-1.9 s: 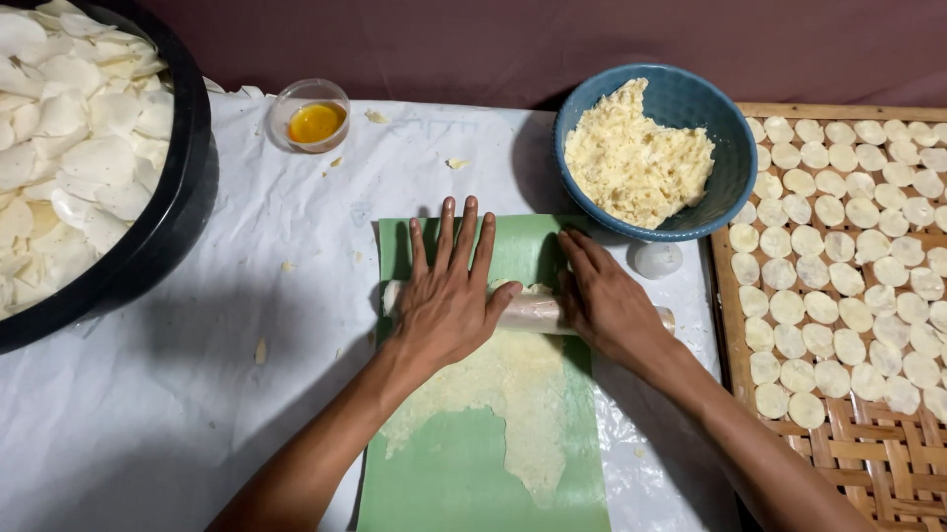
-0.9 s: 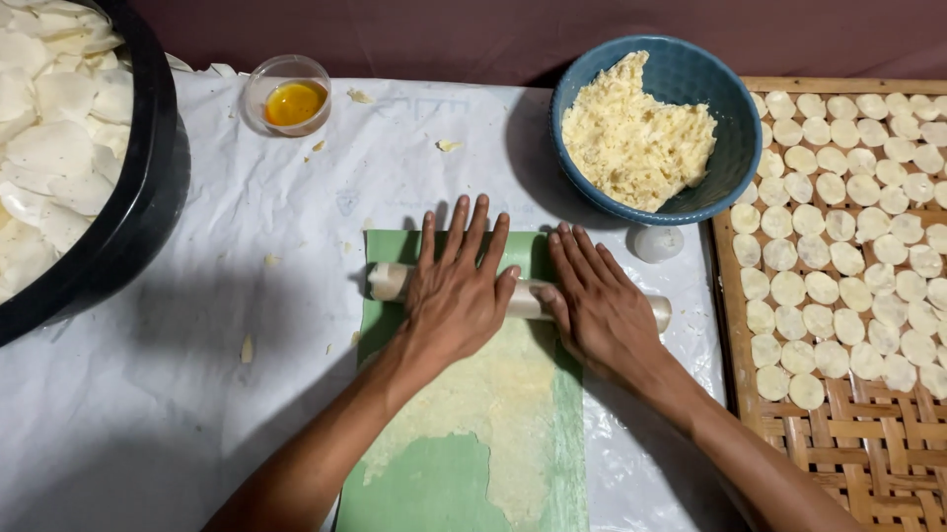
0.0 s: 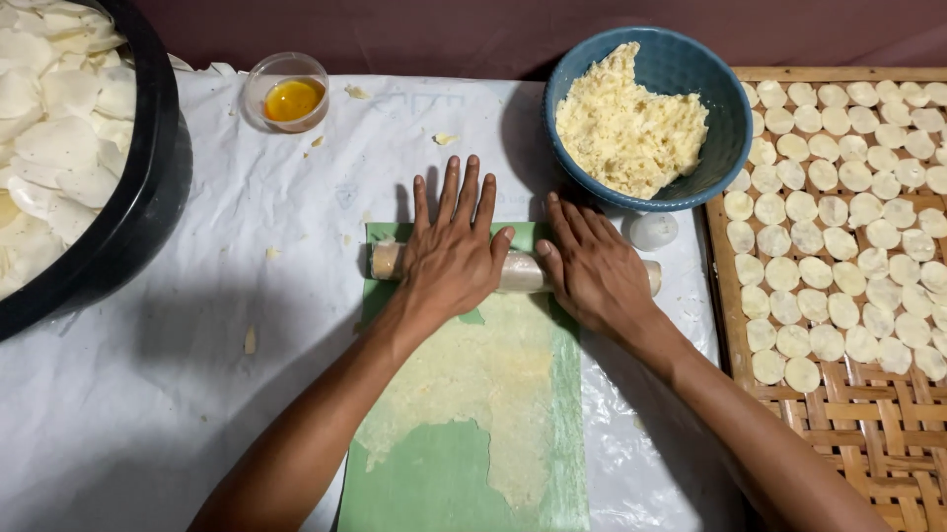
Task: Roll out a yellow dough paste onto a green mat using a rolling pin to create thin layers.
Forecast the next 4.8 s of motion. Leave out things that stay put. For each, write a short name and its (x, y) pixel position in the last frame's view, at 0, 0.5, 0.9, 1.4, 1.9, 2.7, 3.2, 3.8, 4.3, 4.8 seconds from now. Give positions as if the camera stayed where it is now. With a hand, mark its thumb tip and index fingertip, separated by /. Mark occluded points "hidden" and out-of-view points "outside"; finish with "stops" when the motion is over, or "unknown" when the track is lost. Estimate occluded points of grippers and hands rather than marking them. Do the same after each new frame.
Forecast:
plastic-wrapped rolling pin: (516, 270) (515, 282) (515, 258) (516, 286) (511, 251) (511, 305) (511, 318) (510, 342) (502, 285) (493, 276)
green mat: (468, 381) (468, 381) (468, 381) (468, 381) (468, 381) (468, 381) (468, 381) (468, 381) (460, 326) (459, 306)
thin sheet of yellow dough: (481, 375) (481, 375) (481, 375) (481, 375) (481, 375) (481, 375) (481, 375) (481, 375) (478, 330) (456, 313)
left hand: (512, 232)/(492, 178) (510, 262)/(495, 209) (511, 210)/(488, 167) (496, 224)/(455, 178) (495, 209)/(478, 159) (469, 283)/(457, 221) (475, 295)/(451, 242) (462, 365)/(464, 317) (457, 307)/(458, 267) (467, 258)/(448, 223)
right hand: (540, 247)/(550, 196) (536, 275)/(550, 217) (544, 232)/(541, 206) (546, 288)/(557, 236) (542, 227)/(551, 188) (515, 271)/(534, 217) (524, 290)/(542, 226) (551, 407)/(552, 330) (557, 476)/(534, 435) (564, 379)/(557, 326)

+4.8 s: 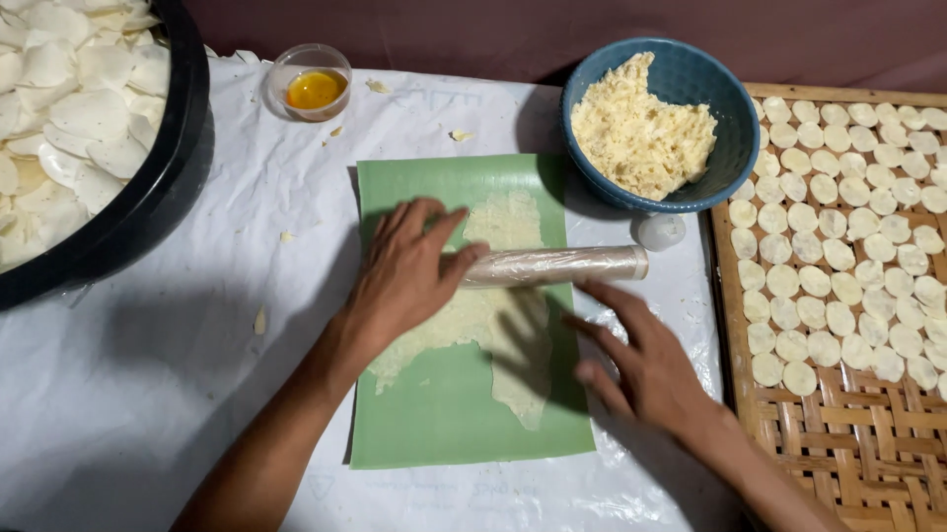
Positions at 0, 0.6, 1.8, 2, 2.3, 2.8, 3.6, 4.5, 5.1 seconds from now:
plastic-wrapped rolling pin: (506, 269) (506, 283) (510, 311) (511, 337) (508, 310) (514, 260) (512, 274) (511, 297) (512, 315)
left hand: (482, 250)/(464, 215) (459, 255)/(441, 194) (466, 293)/(445, 238) (470, 351)/(450, 294) (475, 283)/(451, 227) (480, 178)/(435, 129) (471, 228)/(438, 171) (475, 238)/(436, 179) (467, 274)/(442, 219)
right hand: (574, 369)/(568, 318) (506, 247)/(519, 194) (513, 302)/(535, 238) (520, 365)/(537, 297) (525, 292)/(535, 244) (520, 208)/(533, 172) (517, 244)/(538, 188) (529, 242)/(537, 191) (528, 275)/(550, 220)

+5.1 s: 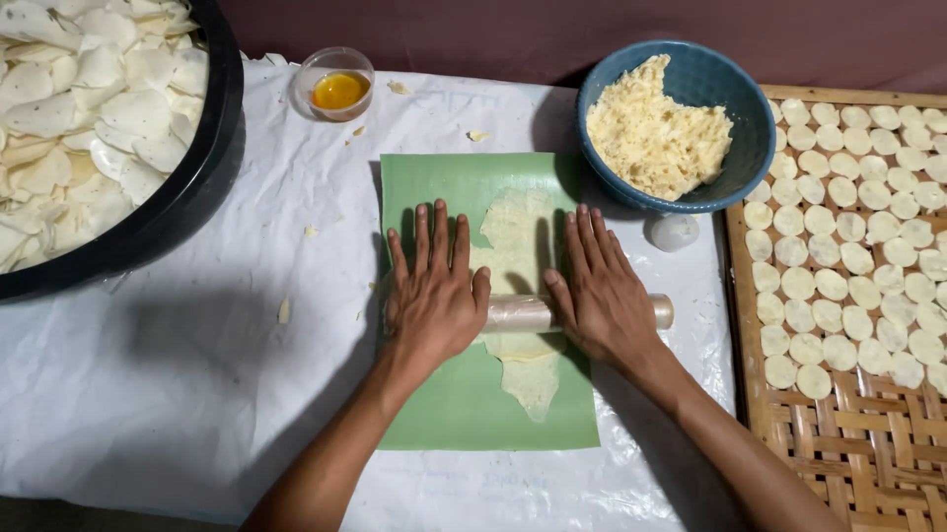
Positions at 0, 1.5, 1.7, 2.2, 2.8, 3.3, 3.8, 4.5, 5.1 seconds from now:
plastic-wrapped rolling pin: (528, 313) (563, 280) (552, 283) (541, 279) (544, 295) (541, 332) (543, 320) (551, 385) (443, 244)
green mat: (484, 294) (484, 294) (484, 294) (484, 294) (484, 294) (484, 294) (484, 294) (484, 294) (508, 301)
left hand: (484, 272)/(462, 219) (517, 294)/(518, 265) (503, 298)/(507, 264) (529, 240)/(511, 178) (531, 269)/(511, 217) (525, 349)/(512, 293) (519, 264)/(485, 209) (504, 407)/(503, 355) (394, 316)/(358, 275)
right hand: (544, 274)/(568, 221) (702, 350)/(687, 321) (652, 261)/(658, 257) (610, 246)/(614, 217) (610, 278)/(628, 228) (612, 369)/(628, 309) (595, 272)/(612, 228) (698, 453)/(671, 427) (644, 364)/(643, 378)

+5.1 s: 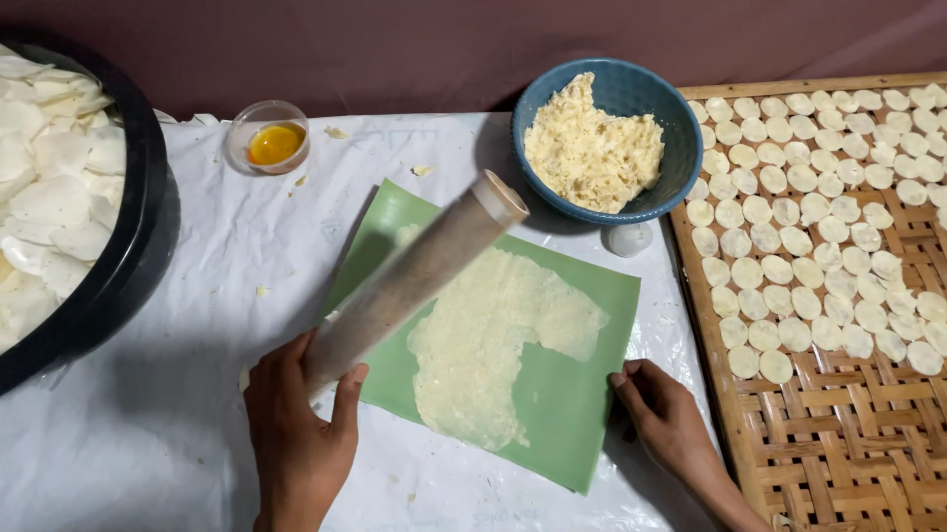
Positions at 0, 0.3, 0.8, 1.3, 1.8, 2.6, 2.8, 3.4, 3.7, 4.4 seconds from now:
plastic-wrapped rolling pin: (397, 290) (385, 288) (424, 283) (383, 290) (381, 314) stops
green mat: (478, 328) (468, 348) (464, 333) stops
thin sheet of yellow dough: (481, 322) (468, 339) (471, 327) (468, 318) stops
left hand: (355, 372)/(312, 335) (348, 372)/(312, 344) (388, 363)/(354, 333) (388, 373)/(369, 362) (388, 359)/(362, 359) stops
right hand: (616, 375)/(619, 389) (584, 457)/(587, 468) (609, 326)/(612, 340) (636, 198)/(641, 205) (561, 113)/(599, 84) (574, 96)/(585, 83) (585, 88)/(589, 83) (629, 182)/(619, 118) (644, 141)/(630, 132) (642, 134)/(646, 141)

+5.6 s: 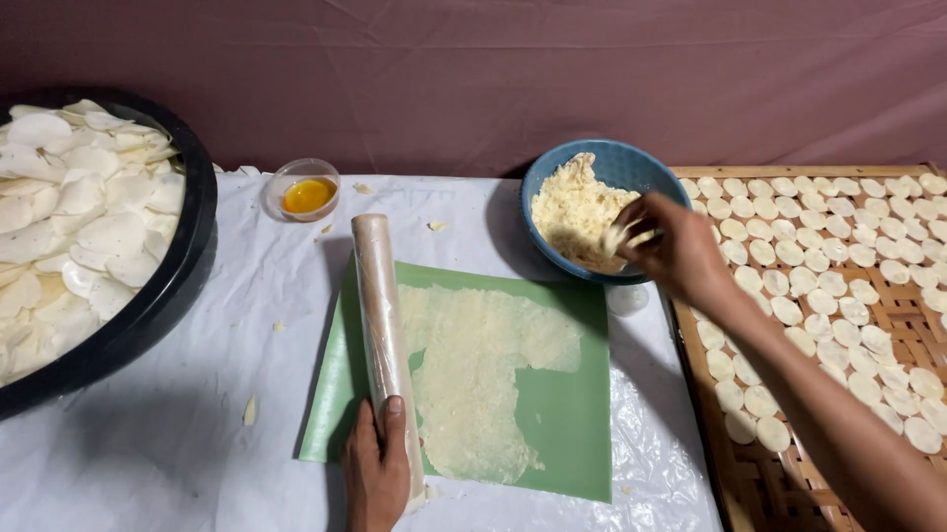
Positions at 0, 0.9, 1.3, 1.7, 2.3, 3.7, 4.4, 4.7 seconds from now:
plastic-wrapped rolling pin: (386, 352) (387, 351) (390, 352) (399, 347) (456, 361) (446, 392) (454, 413) (453, 434)
green mat: (465, 372) (465, 372) (465, 372) (464, 371) (437, 359) stops
thin sheet of yellow dough: (472, 366) (472, 366) (472, 366) (474, 364) (446, 354) stops
small lump of yellow dough: (617, 239) (505, 368) (505, 365) (469, 398) (469, 398) (469, 398) hidden hidden
left hand: (393, 402)/(399, 421) (396, 401)/(396, 414) (396, 401)/(398, 425) (405, 409)/(397, 421) (426, 397)/(413, 365) (433, 376)/(409, 320) (432, 363)/(404, 311) (431, 412)/(413, 360)
right hand: (618, 252)/(623, 230) (516, 382)/(507, 366) (522, 400)/(513, 352) (595, 368)/(618, 346) (541, 408)/(556, 419) (488, 363)/(501, 298) (509, 357)/(524, 297) (497, 388)/(513, 317)

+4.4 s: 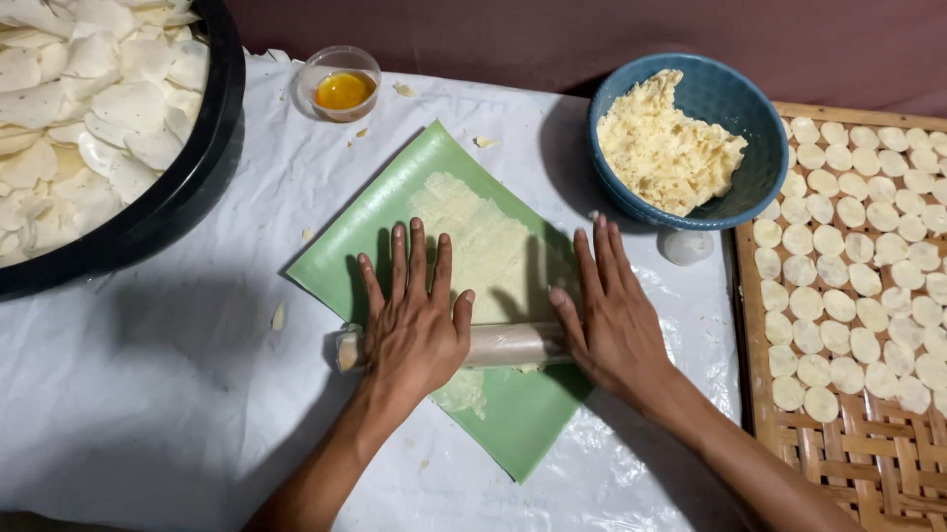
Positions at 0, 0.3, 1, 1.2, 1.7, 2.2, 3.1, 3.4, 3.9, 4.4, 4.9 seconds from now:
plastic-wrapped rolling pin: (488, 346) (487, 367) (486, 380) (484, 404) (488, 314) (488, 399) (460, 297) (441, 283) (426, 275) (418, 273) (418, 276)
green mat: (473, 290) (473, 290) (473, 290) (473, 290) (473, 290) (473, 290) (464, 277) (457, 270) (462, 276) stops
left hand: (469, 292)/(444, 232) (466, 343)/(450, 286) (472, 367)/(450, 309) (473, 422)/(450, 362) (487, 252)/(446, 198) (481, 427)/(448, 362) (409, 359)/(381, 312) (403, 339)/(375, 296) (408, 316)/(380, 283) stops
right hand: (554, 294)/(579, 231) (537, 325)/(564, 252) (534, 363)/(568, 286) (539, 435)/(569, 349) (537, 237)/(550, 194) (540, 446)/(557, 363) (566, 400)/(559, 423) (579, 354)/(591, 380) (745, 164)/(743, 143) (722, 135)/(735, 148) (659, 192)/(655, 176)

